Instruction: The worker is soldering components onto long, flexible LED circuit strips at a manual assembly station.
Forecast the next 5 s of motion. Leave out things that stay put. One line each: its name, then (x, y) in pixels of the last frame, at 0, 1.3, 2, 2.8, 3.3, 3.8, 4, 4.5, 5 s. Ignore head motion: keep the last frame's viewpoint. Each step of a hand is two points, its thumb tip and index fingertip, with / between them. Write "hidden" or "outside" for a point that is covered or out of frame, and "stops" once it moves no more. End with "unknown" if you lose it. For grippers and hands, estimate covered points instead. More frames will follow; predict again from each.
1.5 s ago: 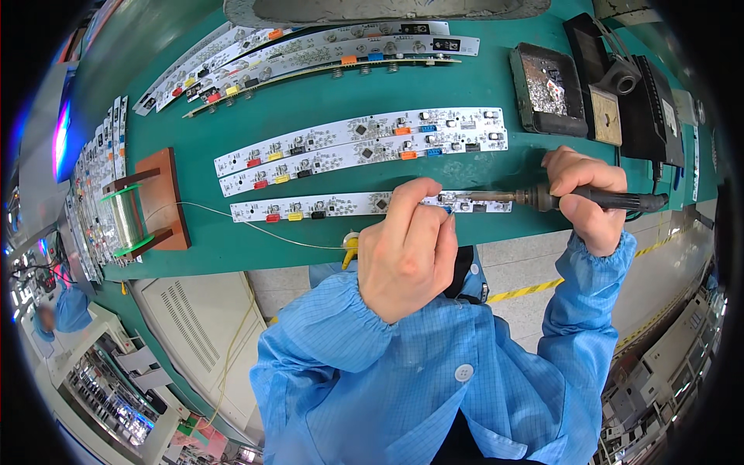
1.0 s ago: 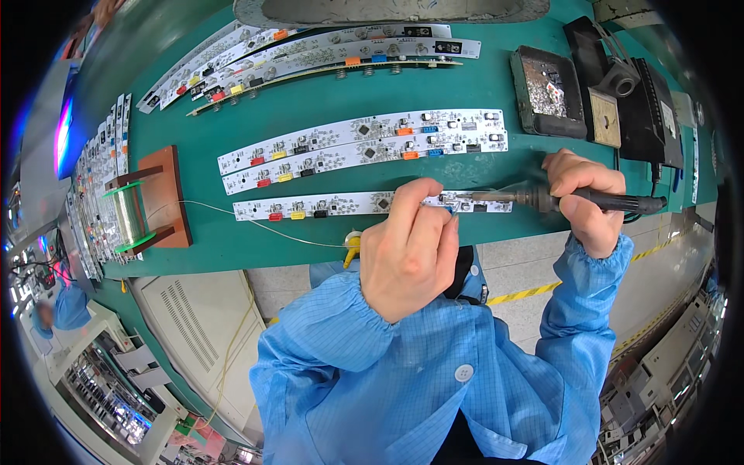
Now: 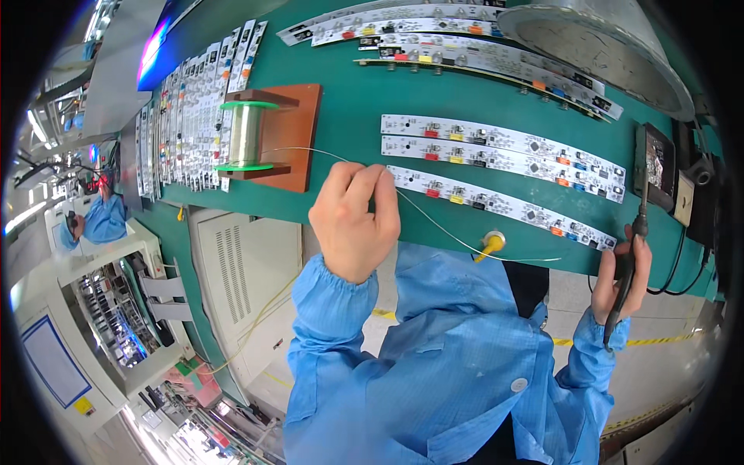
soldering iron: (639, 230) (655, 246) (640, 247) (657, 234) (644, 223) (637, 226) (642, 243) (648, 239) (641, 257)
white LED circuit strip: (507, 206) (525, 221) (527, 230) (275, 89) outside stops
white LED circuit strip: (514, 163) (514, 163) (514, 163) (514, 163) (514, 163) (511, 182) (514, 207) stops
solder wire: (421, 213) (421, 213) (421, 213) (421, 213) (421, 213) (421, 213) (424, 253) (365, 214) (420, 215)
left hand: (381, 178)/(380, 170) (366, 214)/(369, 191) (341, 204)/(342, 177) (130, 185)/(152, 187) outside (385, 166)/(377, 169) (394, 187)/(390, 184) (483, 327)/(468, 320) (541, 291)/(558, 281)
right hand: (616, 254)/(640, 233) (616, 263)/(654, 256) (609, 273)/(646, 253) (652, 273)/(660, 236) (620, 238)/(646, 216) (610, 241)/(638, 220) (615, 257)/(643, 238) (617, 260)/(648, 243) (642, 297)/(649, 258)

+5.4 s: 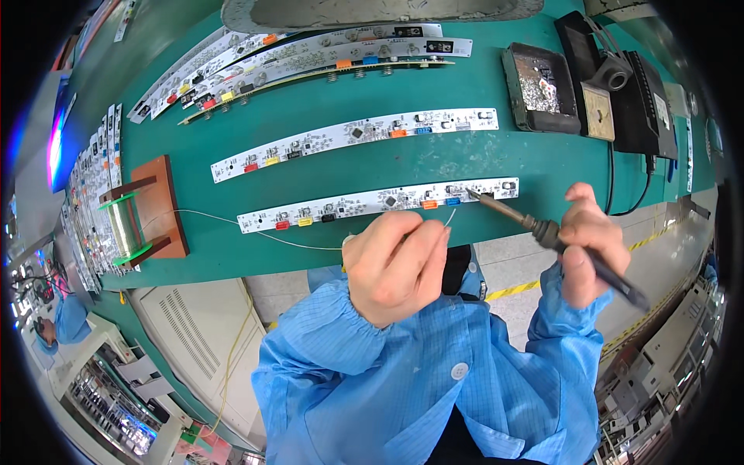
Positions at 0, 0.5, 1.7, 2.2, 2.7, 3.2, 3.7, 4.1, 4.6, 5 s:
soldering iron: (551, 236) (481, 287) (561, 213) (558, 192) (557, 182) (563, 180) (565, 169) (578, 178) (577, 191) (555, 195)
white LED circuit strip: (379, 201) (373, 202) (377, 200) (379, 199) (378, 201) (372, 202) (363, 206) (362, 217) (359, 224) (367, 223)
solder wire: (279, 239) (274, 240) (280, 237) (280, 230) (279, 230) (275, 234) (298, 256) stops
left hand: (434, 233)/(441, 228) (426, 231)/(422, 229) (441, 220)/(447, 214) (451, 212)/(448, 211) (453, 212)/(451, 209) (448, 228)/(447, 224) (252, 234)/(241, 224) (251, 246)/(237, 239) (240, 259)/(228, 236) (222, 260)/(207, 238)
right hand: (568, 254)/(566, 234) (471, 303)/(475, 291) (576, 235)/(573, 212) (577, 205)/(562, 186) (576, 188)/(557, 175) (587, 185)/(570, 165) (546, 198)/(565, 170) (546, 196)/(577, 179) (535, 204)/(579, 196) (510, 211)/(559, 203)

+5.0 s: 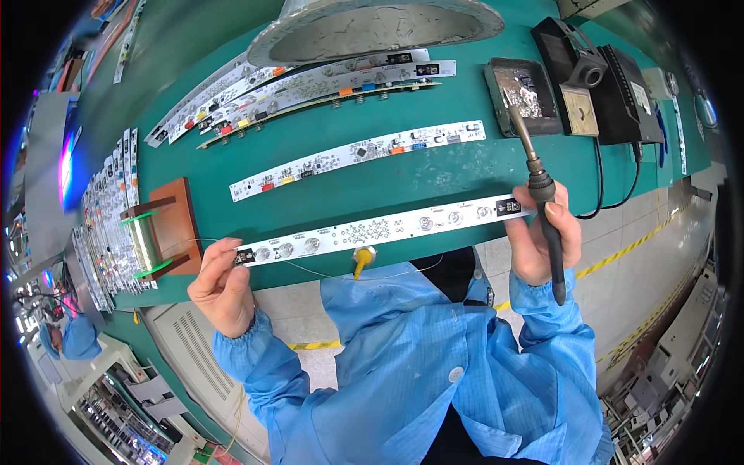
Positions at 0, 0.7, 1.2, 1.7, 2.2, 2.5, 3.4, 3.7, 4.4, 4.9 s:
soldering iron: (543, 194) (519, 193) (562, 174) (525, 158) (495, 137) (512, 184) (549, 194) (540, 189) (535, 176) (532, 176)
white LED circuit strip: (377, 229) (334, 283) (154, 162) outside stops
white LED circuit strip: (357, 152) (357, 152) (357, 152) (357, 152) (356, 161) (369, 199) (378, 201) stops
solder wire: (314, 272) (314, 272) (314, 272) (314, 272) (314, 272) (314, 272) (291, 256) (293, 238) stops
left hand: (243, 275)/(229, 254) (222, 309)/(203, 287) (73, 254)/(78, 250) (200, 12)/(202, 13) (247, 201)/(241, 207) (267, 243)/(258, 235) (431, 266)/(441, 258) (439, 216)/(441, 210) stops
right hand: (505, 214)/(545, 200) (512, 242)/(533, 192) (558, 224)/(568, 175) (508, 203)/(528, 156) (477, 184)/(496, 136) (491, 225)/(511, 189) (581, 218)/(560, 187) (554, 200)/(550, 177) (553, 184)/(539, 166) (552, 185)/(536, 170)

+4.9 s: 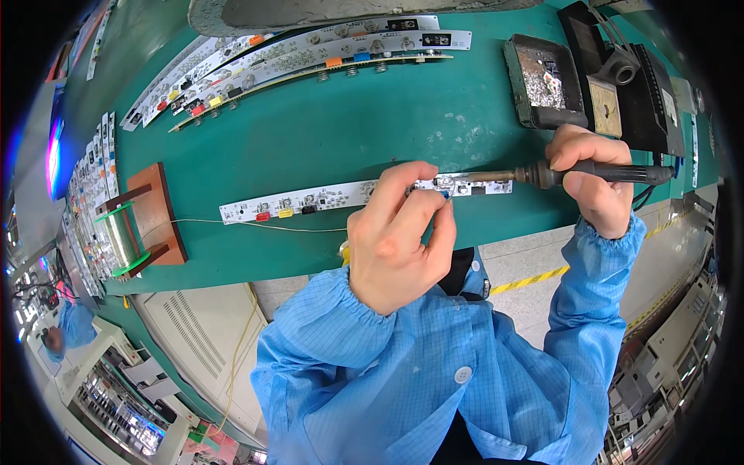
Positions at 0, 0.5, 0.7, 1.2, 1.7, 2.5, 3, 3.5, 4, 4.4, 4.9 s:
soldering iron: (552, 174) (554, 174) (557, 173) (582, 166) (548, 158) (592, 175) (562, 198) (535, 195) (575, 216) (581, 176) (574, 171)
white LED circuit strip: (365, 192) (365, 191) (364, 192) (349, 196) (344, 197) (375, 217) (356, 226) (360, 238) (346, 304) (142, 163) hidden
solder wire: (274, 228) (274, 226) (271, 230) (222, 243) (268, 256) stops
left hand: (440, 205)/(438, 207) (445, 203)/(442, 207) (444, 210)/(440, 214) (364, 275)/(351, 269) (237, 217)/(231, 203) (255, 257)/(236, 242) (212, 251)/(197, 231) (186, 268)/(173, 245) (184, 309)/(181, 293) (61, 264)/(68, 258) outside
right hand: (574, 189)/(556, 167) (577, 187)/(559, 163) (578, 188)/(562, 163) (573, 201)/(588, 166) (527, 188)/(545, 159) (557, 202)/(593, 188) (517, 233)/(572, 211) (502, 239)/(541, 204) (535, 265)/(579, 229) (563, 224)/(587, 178) (555, 211)/(580, 173)

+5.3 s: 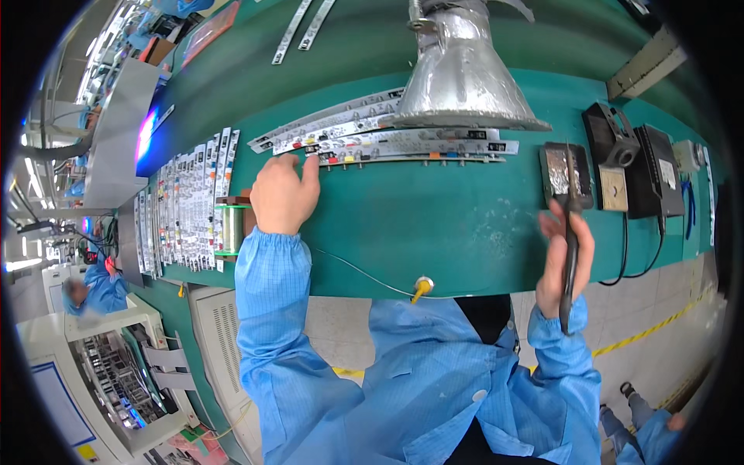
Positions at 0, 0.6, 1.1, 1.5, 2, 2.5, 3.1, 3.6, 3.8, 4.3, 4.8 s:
soldering iron: (572, 215) (566, 215) (564, 252) (548, 263) (517, 276) (523, 267) (563, 245) (566, 253) (533, 252) (509, 255) (467, 263)
white LED circuit strip: (401, 159) (424, 207) (435, 241) (433, 240) (433, 240) (433, 240) (433, 240) (433, 238) (429, 244) stops
solder wire: (360, 272) (360, 272) (360, 272) (367, 278) (364, 281) (354, 279) (361, 262) (365, 261) (360, 269) (335, 285) (335, 279)
left hand: (311, 157)/(296, 163) (319, 208)/(310, 216) (378, 281)/(377, 273) (465, 317)/(473, 308) (472, 312)/(475, 306) (459, 300)/(470, 295) (470, 285)/(470, 280) (486, 265)/(479, 267) (485, 286)/(484, 281) (456, 293)/(460, 290) (451, 294)/(452, 290)
right hand: (554, 241)/(573, 210) (524, 242)/(565, 209) (525, 274)/(559, 249) (512, 301)/(543, 269) (482, 302)/(512, 291) (487, 289)/(518, 276) (583, 286)/(575, 238) (578, 258)/(571, 248) (528, 276)/(525, 245) (497, 274)/(503, 248) (462, 288)/(461, 263)

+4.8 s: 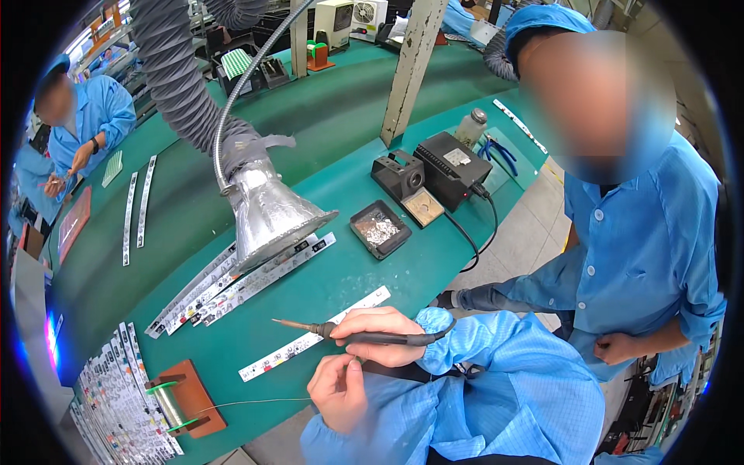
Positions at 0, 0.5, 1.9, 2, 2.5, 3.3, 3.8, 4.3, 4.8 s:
soldering iron: (343, 334) (362, 319) (402, 277) (402, 276) (405, 273) (419, 256) (392, 270) (382, 348) (424, 283)
white LED circuit strip: (312, 337) (312, 337) (314, 334) (313, 334) (313, 338) (312, 337) (318, 339) (330, 341) (330, 341)
solder wire: (265, 401) (267, 395) (279, 380) (279, 381) (279, 385) (278, 391) (217, 386) (275, 414) (255, 412)
left hand: (355, 363)/(352, 360) (360, 362)/(358, 356) (358, 331)/(355, 335) (359, 331)/(357, 334) (359, 330)/(359, 333) (375, 353)/(372, 351) (243, 386)/(245, 391) (392, 390)/(383, 382) (334, 403)/(338, 399)
right hand: (354, 352)/(338, 335) (370, 334)/(357, 322) (410, 271)/(404, 269) (410, 271)/(404, 268) (411, 270)/(404, 269) (428, 275)/(419, 255) (396, 294)/(388, 271) (383, 380)/(379, 352) (423, 320)/(419, 301)

